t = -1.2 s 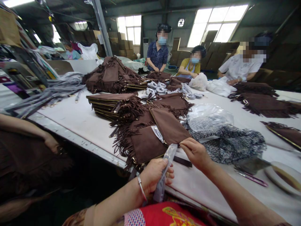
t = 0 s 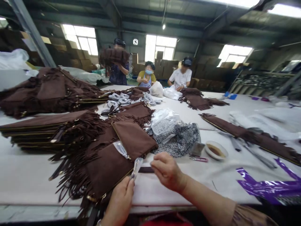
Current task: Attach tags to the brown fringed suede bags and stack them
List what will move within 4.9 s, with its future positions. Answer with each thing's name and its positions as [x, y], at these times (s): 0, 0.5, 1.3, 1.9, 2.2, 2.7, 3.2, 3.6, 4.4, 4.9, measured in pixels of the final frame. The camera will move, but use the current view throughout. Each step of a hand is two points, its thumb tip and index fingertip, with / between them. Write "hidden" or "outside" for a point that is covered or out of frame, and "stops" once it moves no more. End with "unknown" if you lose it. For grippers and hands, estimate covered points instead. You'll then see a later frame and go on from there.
brown fringed suede pouch with wrist strap: [134, 139] [135, 144] [135, 148] [132, 150] [132, 150] [133, 150] [132, 149] [132, 148] [140, 154] [141, 184]
clear plastic strap sleeve: [135, 172] [137, 170] [135, 178] [134, 180] [134, 179] [133, 185] [126, 199] [128, 193] [156, 184] hidden
left hand: [134, 179]/[134, 189] [138, 178]/[136, 189] [134, 185]/[136, 193] [130, 192]/[132, 183] [130, 191]/[133, 192] [134, 190]/[137, 195] [130, 186]/[131, 193] [133, 185]/[129, 201] [117, 161]/[131, 162] [124, 177]/[131, 167]
right hand: [156, 164]/[153, 163] [199, 138]/[200, 140] [158, 183]/[161, 191] [130, 183]/[136, 193] [131, 187]/[135, 192] [133, 187]/[137, 196] [130, 182]/[132, 186] [129, 179]/[129, 186] [145, 167]/[148, 172] [172, 173]/[159, 168]

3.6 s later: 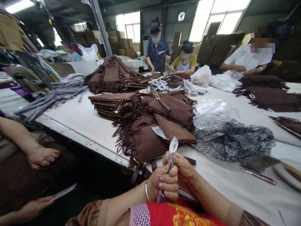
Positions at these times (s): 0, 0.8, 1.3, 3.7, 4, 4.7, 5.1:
brown fringed suede pouch with wrist strap: [175, 131] [183, 140] [184, 166] hidden hidden hidden hidden
brown fringed suede pouch with wrist strap: [173, 109] [173, 109] [173, 109] [179, 138] [179, 154] [170, 109] [165, 116]
clear plastic strap sleeve: [169, 168] [199, 173] hidden hidden hidden hidden hidden
left hand: [173, 163]/[170, 174] [162, 138]/[173, 144] [171, 153]/[175, 147] [201, 187]/[194, 194] unknown
right hand: [171, 157]/[168, 162] [189, 153]/[190, 159] [225, 172]/[203, 160] [206, 134]/[192, 135] [193, 128]/[186, 130] [187, 100]/[185, 99] [178, 166]/[175, 166]

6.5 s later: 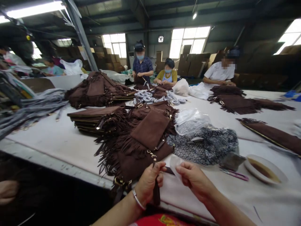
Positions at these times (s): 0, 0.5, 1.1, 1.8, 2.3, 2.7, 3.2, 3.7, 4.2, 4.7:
brown fringed suede pouch with wrist strap: [150, 129] [147, 131] [146, 132] [147, 131] [148, 130] [147, 131] [147, 131] [149, 135] stops
clear plastic strap sleeve: [176, 166] [171, 172] [169, 179] [172, 191] [183, 206] [166, 203] [174, 197] [175, 191] [174, 189] [172, 193]
left hand: [158, 164]/[164, 164] [157, 181]/[159, 175] [159, 171]/[161, 165] [159, 170]/[161, 168] [153, 154]/[155, 152] [152, 156]/[155, 155] [152, 154]/[154, 153] [152, 159]/[158, 163] [155, 158]/[155, 161] [153, 164]/[155, 169]
right hand: [176, 167]/[182, 174] [173, 172]/[178, 180] [169, 179]/[175, 188] [164, 178]/[164, 182] [167, 176]/[172, 187] [166, 171]/[165, 174] [167, 180]/[169, 190] [161, 160]/[162, 170] [159, 159]/[160, 168] [157, 158]/[159, 164]

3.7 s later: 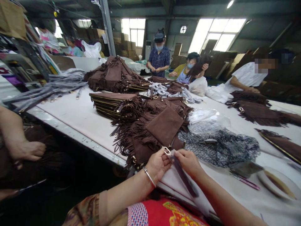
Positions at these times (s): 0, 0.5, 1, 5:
brown fringed suede pouch with wrist strap: [165, 126] [166, 126] [165, 127] [174, 120]
clear plastic strap sleeve: [186, 179] [186, 178] [184, 180] [169, 168]
left hand: [166, 148]/[171, 152] [169, 147]/[169, 150] [167, 152]/[169, 157] [169, 135]/[172, 142]
right hand: [175, 150]/[173, 159] [173, 149]/[173, 157] [172, 147]/[171, 153] [167, 171]/[165, 177]

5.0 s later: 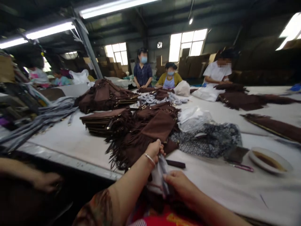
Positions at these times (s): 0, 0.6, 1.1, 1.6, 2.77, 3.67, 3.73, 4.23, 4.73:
clear plastic strap sleeve: [163, 173] [162, 175] [160, 149] [159, 158] [159, 162] [159, 161] [160, 160] [161, 158] [162, 156]
left hand: [159, 140]/[162, 146] [158, 160]/[165, 167] [167, 153]/[164, 160] [168, 161]/[164, 165] [159, 157]/[162, 167] [162, 165]/[163, 171] [162, 165]/[163, 172] [164, 159]/[164, 168] [164, 159]/[165, 169]
right hand: [161, 175]/[160, 182] [161, 182]/[160, 192] [166, 149]/[167, 153] [163, 146]/[164, 146] [163, 145]/[163, 147] [161, 162]/[162, 163] [161, 162]/[162, 163] [240, 136]/[237, 135] [241, 144]/[239, 146]

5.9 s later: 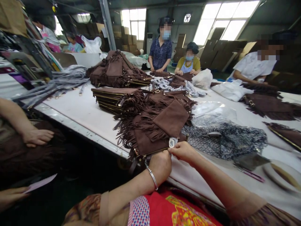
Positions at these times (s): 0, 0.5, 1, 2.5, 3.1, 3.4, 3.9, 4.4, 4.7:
clear plastic strap sleeve: [172, 144] [172, 146] [172, 147] [171, 151] [165, 165] [165, 163] [163, 163] [165, 163] [154, 156]
left hand: [170, 155]/[169, 158] [169, 156]/[168, 159] [170, 156]/[168, 160] [169, 155]/[170, 161] [171, 154]/[173, 159] [171, 156]/[170, 164] [170, 157]/[169, 165] [170, 141]/[167, 142] [169, 127]/[164, 130]
right hand: [169, 149]/[174, 155] [173, 153]/[175, 157] [172, 150]/[175, 155] [170, 155]/[171, 159] [173, 152]/[172, 155] [171, 149]/[169, 155] [178, 147]/[176, 149] [177, 139]/[175, 138] [173, 134]/[172, 135]

